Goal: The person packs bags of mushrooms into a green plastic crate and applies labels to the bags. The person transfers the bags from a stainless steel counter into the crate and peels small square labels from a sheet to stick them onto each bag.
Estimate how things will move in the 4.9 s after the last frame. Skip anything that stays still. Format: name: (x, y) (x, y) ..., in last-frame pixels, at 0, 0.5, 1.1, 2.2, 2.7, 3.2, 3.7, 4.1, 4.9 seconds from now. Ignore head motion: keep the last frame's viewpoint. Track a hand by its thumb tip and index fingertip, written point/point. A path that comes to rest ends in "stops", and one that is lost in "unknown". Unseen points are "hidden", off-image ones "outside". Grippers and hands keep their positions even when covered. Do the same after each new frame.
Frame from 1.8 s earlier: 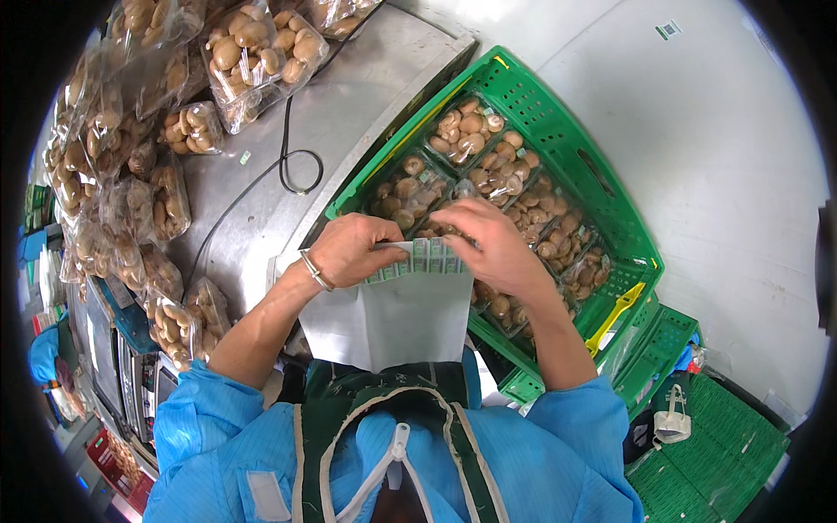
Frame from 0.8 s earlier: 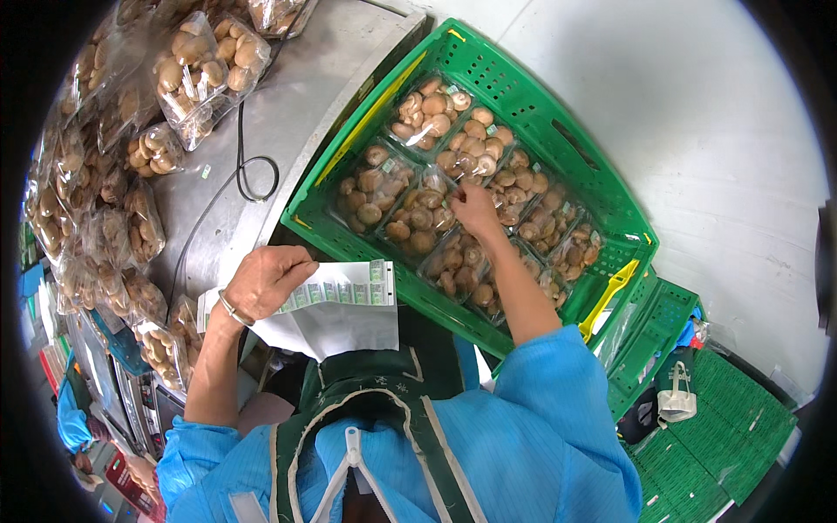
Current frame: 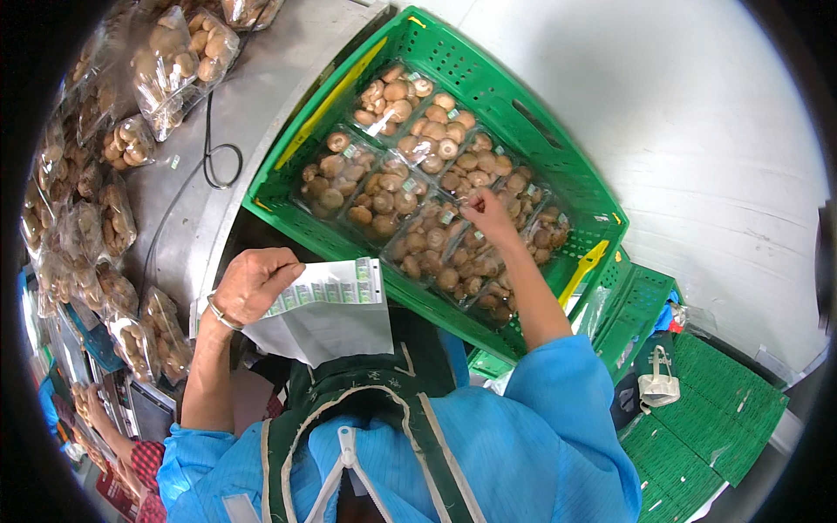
white label sheet: (318, 307) (371, 333) (383, 325) (449, 330) (577, 358) (579, 318) stops
clear bag of mushrooms: hidden hidden hidden hidden hidden (117, 435) (117, 435) (132, 339) (415, 65)
clear bag of mushrooms: hidden hidden hidden hidden hidden (88, 203) (88, 203) (140, 231) (461, 126)
small green and white label: (462, 203) (485, 209) hidden hidden hidden hidden hidden hidden hidden
left hand: (298, 270)/(291, 276) (350, 309)/(341, 311) (387, 306)/(373, 306) (458, 300)/(442, 302) (642, 365)/(661, 342) (155, 328)/(127, 329) (183, 384)/(171, 384) (155, 350)/(153, 346) (400, 92)/(383, 56)
right hand: (465, 212)/(472, 207) (485, 232)/(484, 225) (466, 295)/(456, 274) (569, 327)/(548, 284) (592, 375)/(593, 367) (607, 313)/(607, 312) (196, 169)/(205, 135) (177, 225)/(185, 179) (467, 152)/(477, 145)

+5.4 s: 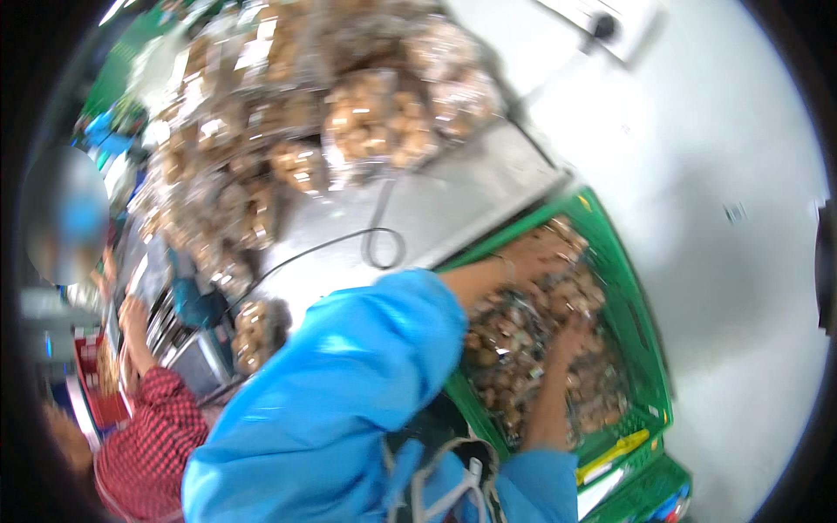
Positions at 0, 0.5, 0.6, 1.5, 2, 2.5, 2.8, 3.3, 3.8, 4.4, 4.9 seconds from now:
clear bag of mushrooms: (549, 248) (555, 255) (556, 256) (564, 266) stops
clear bag of mushrooms: (573, 294) (577, 301) (578, 303) (586, 318) stops
clear bag of mushrooms: hidden (216, 239) (216, 239) (599, 376) (612, 366) (599, 354) (599, 362) stops
clear bag of mushrooms: (258, 333) (242, 322) (252, 335) (440, 356) (606, 411) (608, 386) (606, 384) (610, 392) (614, 400) stops
clear bag of mushrooms: hidden hidden hidden hidden (429, 232) (429, 232) (429, 232) (435, 224) (446, 188) (621, 386) (631, 429)
clear bag of mushrooms: hidden hidden hidden (340, 280) (340, 280) (340, 280) (340, 280) (359, 277) (324, 231) (383, 261) (514, 383)
left hand: (540, 296)/(571, 264) (280, 327)/(246, 306) (279, 345)/(243, 329) (402, 341)/(415, 302) (590, 395)/(602, 360) (556, 369)/(597, 372) (561, 377)/(600, 380) (346, 326)/(339, 275) (301, 256)/(293, 221) (346, 262)/(343, 229) (495, 363)/(524, 321)
right hand: (569, 316)/(582, 315) (303, 240)/(308, 228) (215, 226)/(237, 207) (590, 406)/(593, 390) (613, 416)/(613, 400) (613, 392)/(617, 390) (606, 395)/(621, 386) (420, 285)/(399, 233) (486, 153)/(487, 156) (649, 393)/(641, 382) (654, 422)/(666, 424)

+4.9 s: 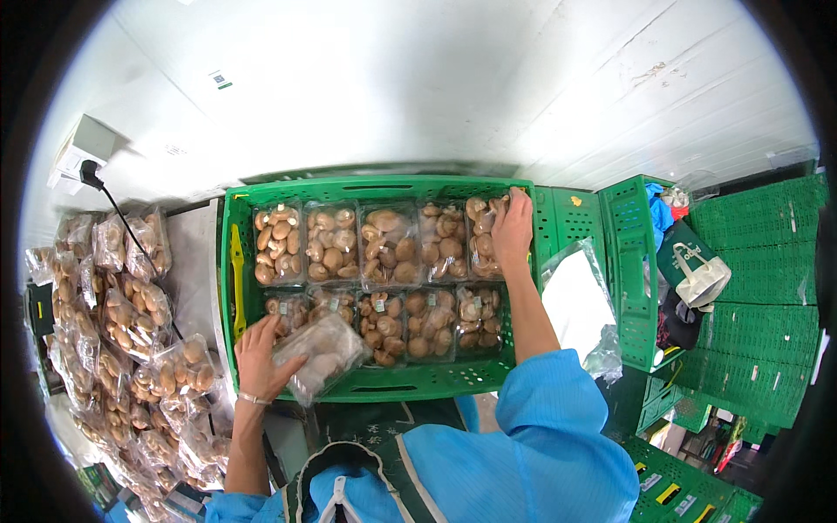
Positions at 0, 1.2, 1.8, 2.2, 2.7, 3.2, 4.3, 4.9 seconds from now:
clear bag of mushrooms: (318, 357) (312, 327) (273, 316) (277, 330) stops
clear bag of mushrooms: (180, 370) (180, 370) (180, 370) (180, 370) (180, 370) (243, 314) (405, 326) hidden
clear bag of mushrooms: hidden (194, 450) (194, 450) (194, 450) (210, 448) (195, 443) (336, 329) hidden
left hand: (301, 360)/(276, 318) (303, 333)/(275, 310) (296, 380)/(275, 359) (286, 384)/(267, 364) (216, 454)/(194, 458) (208, 460)/(182, 442) (363, 340)/(359, 300) (205, 397)/(174, 391)
right hand: (501, 204)/(515, 190) (368, 324)/(370, 306) (309, 291)/(312, 282) (309, 291)/(313, 283) (231, 398)/(190, 357) (260, 319)/(254, 289) (419, 311)/(436, 301) (235, 356)/(223, 335)

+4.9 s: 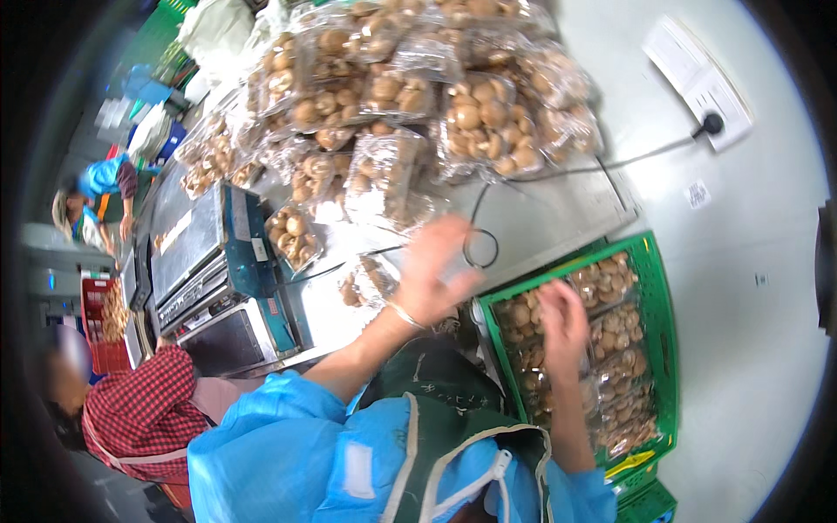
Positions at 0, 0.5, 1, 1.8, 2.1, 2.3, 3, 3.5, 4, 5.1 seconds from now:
white label sheet: (592, 508) (592, 508) (592, 508) (592, 508) (592, 508) (592, 508) (592, 508) (592, 508) (592, 508) outside
clear bag of mushrooms: hidden hidden hidden (555, 358) (555, 358) (555, 358) (555, 358) (555, 358) (566, 386) (606, 496)
clear bag of mushrooms: (418, 216) (412, 223) (580, 384) (591, 433) (571, 431) (567, 430) (571, 431) (571, 439) (571, 439) hidden
clear bag of mushrooms: (382, 177) (343, 172) (555, 334) (599, 466) (592, 464) (576, 465) (576, 463) (571, 462) (575, 481) (575, 481)
left hand: (476, 278)/(468, 233) (323, 181)/(334, 172) (520, 303)/(533, 307) (579, 462)/(591, 454) (566, 454)/(587, 437) (549, 445)/(575, 442) (553, 442)/(581, 437) (535, 372)/(548, 358) (563, 365)/(570, 358) (643, 512)/(624, 508)
right hand: (544, 307)/(555, 284) (429, 261)/(435, 217) (581, 414)/(592, 391) (599, 491)/(598, 472) (579, 479)/(590, 479) (560, 479)/(578, 485) (581, 449)/(604, 448) (580, 448)/(590, 446) outside outside

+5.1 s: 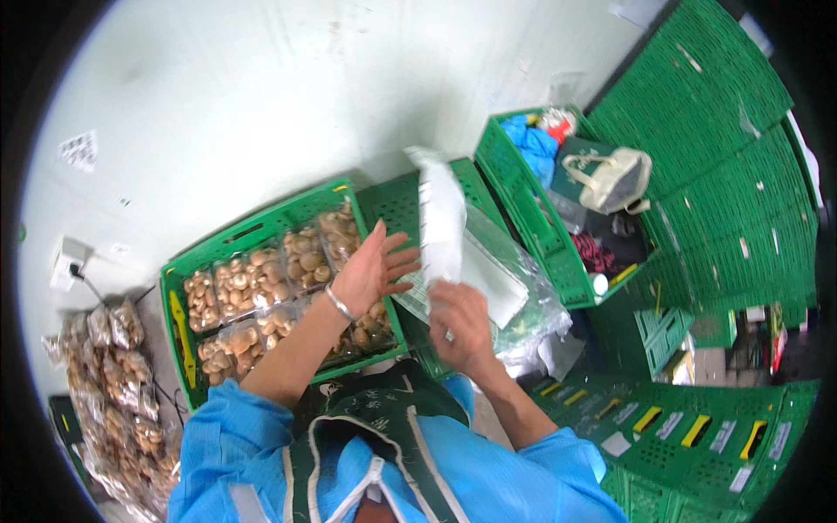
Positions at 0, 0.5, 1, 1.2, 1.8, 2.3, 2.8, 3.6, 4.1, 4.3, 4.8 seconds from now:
white label sheet: (439, 229) (302, 330) (211, 408) (211, 430) (180, 343) (199, 337) (208, 339) (213, 377) (274, 422) (270, 420) (270, 401)
small green and white label: hidden hidden hidden hidden hidden hidden hidden hidden (203, 418) (210, 398) (207, 374)
left hand: (381, 223)/(409, 241) (253, 329)/(253, 296) (136, 415)/(139, 405) (138, 427)/(146, 424) (211, 447)/(219, 432) (209, 404)/(214, 404) (185, 421)/(175, 416) (166, 466)/(158, 463) (188, 426)/(194, 430) (200, 398)/(206, 408) (196, 378)/(207, 383)
right hand: (438, 318)/(437, 316) (320, 311)/(300, 281) (146, 390)/(131, 377) (142, 413)/(126, 392) (171, 337)/(164, 319) (174, 330)/(162, 307) (192, 294)/(182, 276) (224, 338)/(213, 333) (298, 362)/(295, 355) (239, 391)/(212, 358) (215, 383)/(219, 381)

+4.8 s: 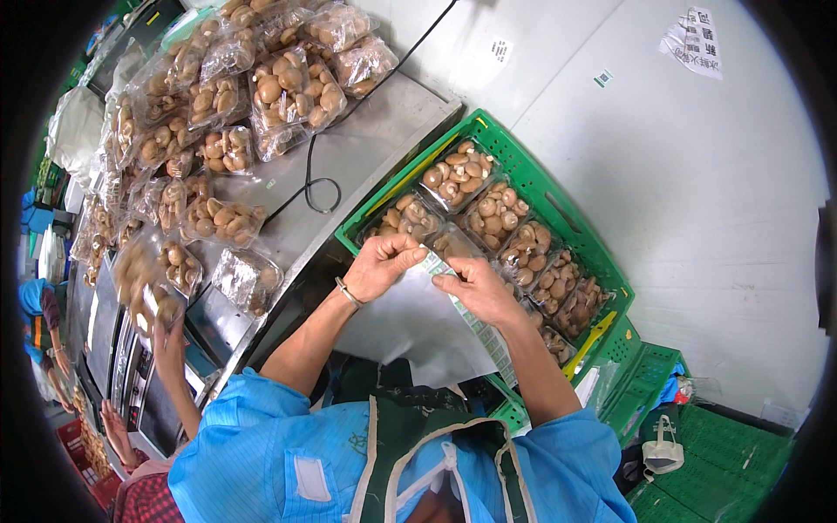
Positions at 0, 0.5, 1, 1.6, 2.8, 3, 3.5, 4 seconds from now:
white label sheet: (418, 327) (432, 315) (420, 296) (424, 289) (456, 308) (464, 318) (497, 354) (499, 352)
small green and white label: (430, 261) (431, 234) (474, 171) (474, 158) stops
small green and white label: hidden hidden (429, 241) (424, 228) (508, 194) stops
small green and white label: hidden hidden hidden hidden (461, 257) (471, 257) (505, 289) (541, 230)
small green and white label: hidden hidden hidden hidden (469, 269) (479, 267) (497, 284) (512, 299)
left hand: (423, 253)/(418, 265) (425, 238)/(409, 254) (417, 215)/(412, 229) (414, 209)/(412, 218) (451, 231)/(449, 237) (461, 237)/(458, 238) (496, 283)/(487, 281) (500, 281)/(486, 284)
right hand: (433, 284)/(435, 283) (435, 242)/(438, 237) (480, 166)/(481, 166) (439, 245)/(441, 243) (512, 199)/(518, 195) (479, 283)/(478, 278) (508, 292)/(508, 287) (542, 228)/(546, 227)

